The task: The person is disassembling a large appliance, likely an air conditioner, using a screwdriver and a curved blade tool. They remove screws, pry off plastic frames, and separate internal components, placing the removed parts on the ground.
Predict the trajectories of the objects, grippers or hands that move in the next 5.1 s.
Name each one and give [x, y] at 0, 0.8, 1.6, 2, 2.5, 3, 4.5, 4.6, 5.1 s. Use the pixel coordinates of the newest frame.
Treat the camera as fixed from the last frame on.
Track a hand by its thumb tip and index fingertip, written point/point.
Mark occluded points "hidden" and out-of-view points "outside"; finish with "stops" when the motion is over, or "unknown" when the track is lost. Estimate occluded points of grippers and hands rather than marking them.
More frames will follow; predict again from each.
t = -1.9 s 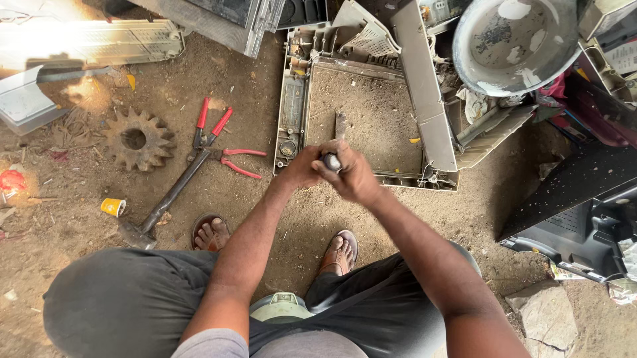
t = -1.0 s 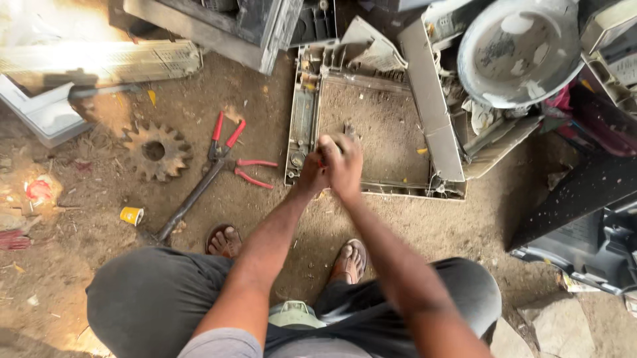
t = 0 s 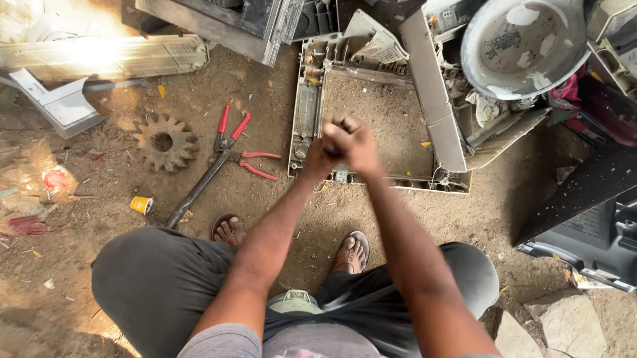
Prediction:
blue and red screwdriver: [333, 147] [338, 150] [336, 148] [330, 154] [329, 149] [330, 141] [329, 140] [325, 143] [251, 113]
left hand: [352, 150]/[344, 148] [362, 152]/[351, 143] [349, 134]/[341, 139] [352, 162]/[349, 156] [335, 161]/[333, 155] [334, 152]/[335, 137] [331, 150]/[320, 147] [330, 151]/[318, 145] [268, 110]/[272, 118]
right hand: [327, 131]/[326, 137] [326, 150]/[324, 149] [326, 154]/[334, 141] [318, 154]/[320, 158] [332, 150]/[336, 147] [335, 144]/[330, 144] [338, 139]/[346, 119] [339, 128]/[328, 137] [319, 151]/[325, 147]

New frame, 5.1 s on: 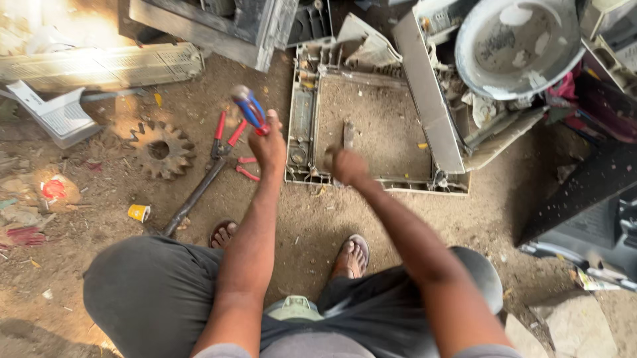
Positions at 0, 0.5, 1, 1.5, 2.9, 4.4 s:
blue and red screwdriver: [258, 121] [246, 120] [252, 131] [267, 149] [289, 179] [301, 206]
broken beige plastic frame: [370, 121] [370, 121] [380, 119] [394, 152] [397, 151] [376, 159]
grey-white plastic casing: [469, 93] [469, 93] [469, 93] [469, 93] [487, 76] [459, 72]
left hand: [274, 118]/[278, 127] [258, 116]/[263, 131] [267, 127]/[271, 143] [281, 151]/[277, 156] [302, 188]/[305, 189] [315, 214]/[302, 214]
right hand: [326, 159]/[332, 154] [301, 151]/[297, 148] [324, 185]/[339, 165] [330, 211]/[342, 200] [470, 128]/[486, 120] [419, 106]/[425, 119]

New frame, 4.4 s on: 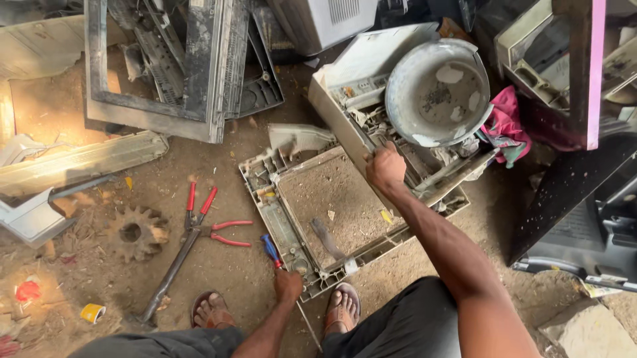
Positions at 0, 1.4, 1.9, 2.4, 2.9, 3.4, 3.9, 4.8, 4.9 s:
blue and red screwdriver: [278, 264] [250, 245] [185, 136] [147, 213] [150, 211] [160, 204] [188, 252] [252, 162] [242, 163]
broken beige plastic frame: [338, 207] [337, 197] [303, 167] [275, 197] [274, 197] [274, 194] [292, 214] [253, 242] [253, 242]
grey-white plastic casing: [393, 119] [410, 117] [464, 123] [414, 124] [411, 135] [403, 132] stops
left hand: [292, 270]/[280, 271] [262, 248]/[248, 252] [189, 164]/[176, 153] [152, 230]/[138, 228] [158, 228]/[147, 224] [173, 218]/[162, 219] [202, 261]/[197, 266] [246, 170]/[251, 166] [251, 162]/[253, 161]
right hand: [365, 154]/[375, 163] [431, 132]/[438, 144] [504, 142]/[507, 165] [384, 151]/[390, 154] [358, 171]/[363, 144] [283, 286]/[281, 249] [322, 283]/[319, 271] [225, 145]/[230, 97] [221, 173]/[216, 126]

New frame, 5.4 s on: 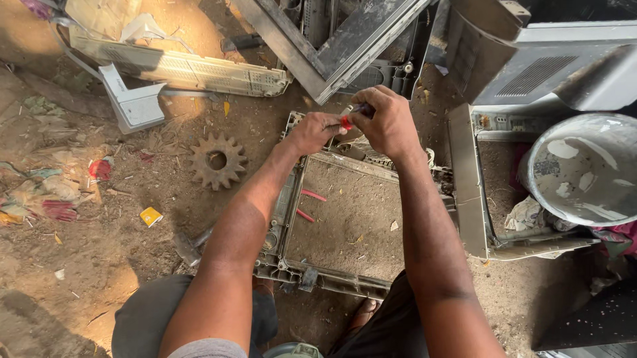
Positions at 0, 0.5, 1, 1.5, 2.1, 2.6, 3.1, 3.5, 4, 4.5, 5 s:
blue and red screwdriver: [346, 121] [346, 121] [346, 121] [345, 121] [343, 113] [334, 107] [344, 113] stops
left hand: [343, 130]/[348, 125] [345, 129]/[349, 126] [346, 128]/[350, 125] [345, 128]/[349, 125] [339, 123]/[345, 111] [338, 118]/[335, 116] [341, 123]/[341, 120] [343, 125]/[333, 118] [341, 124]/[332, 124] stops
right hand: [350, 118]/[354, 101] [346, 117]/[353, 97] [345, 113]/[354, 92] [342, 113]/[351, 90] [340, 76]/[351, 92] [335, 81]/[360, 84] [350, 98]/[336, 108] [358, 105]/[358, 114] [342, 94]/[352, 95] [352, 93]/[371, 92] [338, 115]/[349, 85]

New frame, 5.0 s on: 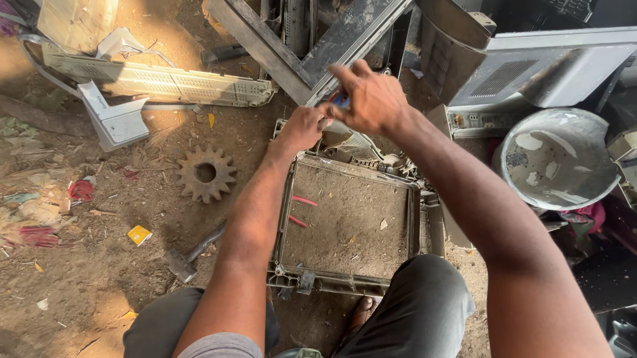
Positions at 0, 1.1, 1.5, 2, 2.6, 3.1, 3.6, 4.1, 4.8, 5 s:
blue and red screwdriver: [333, 107] [332, 108] [330, 107] [332, 108] [305, 69] [284, 71] [282, 81] [389, 102] [512, 191] [510, 188]
broken beige plastic frame: [350, 213] [350, 213] [350, 213] [350, 213] [350, 213] [350, 213] [350, 213] [350, 213] [331, 232] [330, 214]
left hand: [324, 122]/[325, 121] [333, 122]/[327, 117] [341, 119]/[323, 108] [339, 123]/[322, 112] [317, 84]/[315, 89] [286, 89]/[282, 98] [284, 99]/[278, 107] [377, 120]/[373, 120] [330, 315]/[335, 283] [310, 279]/[318, 272]
right hand: [329, 112]/[340, 82] [338, 103]/[333, 108] [341, 92]/[333, 96] [344, 101]/[329, 89] [323, 151]/[320, 145] [297, 160]/[307, 157] [293, 170]/[311, 160] [424, 148]/[414, 123] [504, 179]/[510, 177] [502, 176]/[507, 172]

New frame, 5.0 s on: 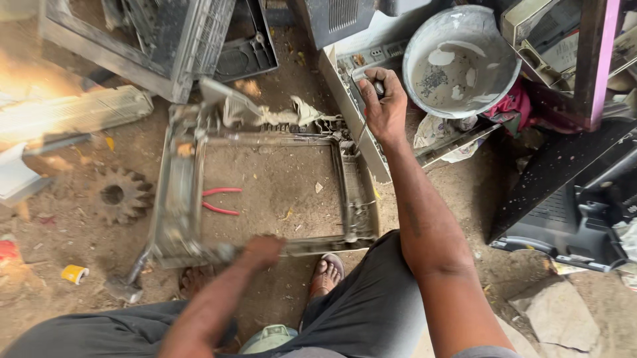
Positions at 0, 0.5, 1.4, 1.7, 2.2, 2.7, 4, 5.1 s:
blue and red screwdriver: [376, 89] [373, 108] [335, 137] [335, 137] [334, 139] [333, 146] [348, 153] [349, 144]
broken beige plastic frame: [267, 187] [236, 196] [214, 197] stops
left hand: [273, 253]/[280, 244] [220, 259]/[236, 240] [329, 157]/[325, 154] [331, 157]/[327, 151] [331, 156]/[327, 151] [329, 157]/[325, 156] [366, 159]/[357, 142] [371, 135]/[361, 133]
right hand: [363, 82]/[367, 76] [358, 95]/[362, 88] [329, 128]/[333, 122] [330, 129]/[334, 122] [331, 122]/[335, 120] [328, 120]/[350, 129] [339, 138]/[339, 145] [341, 128]/[363, 136]

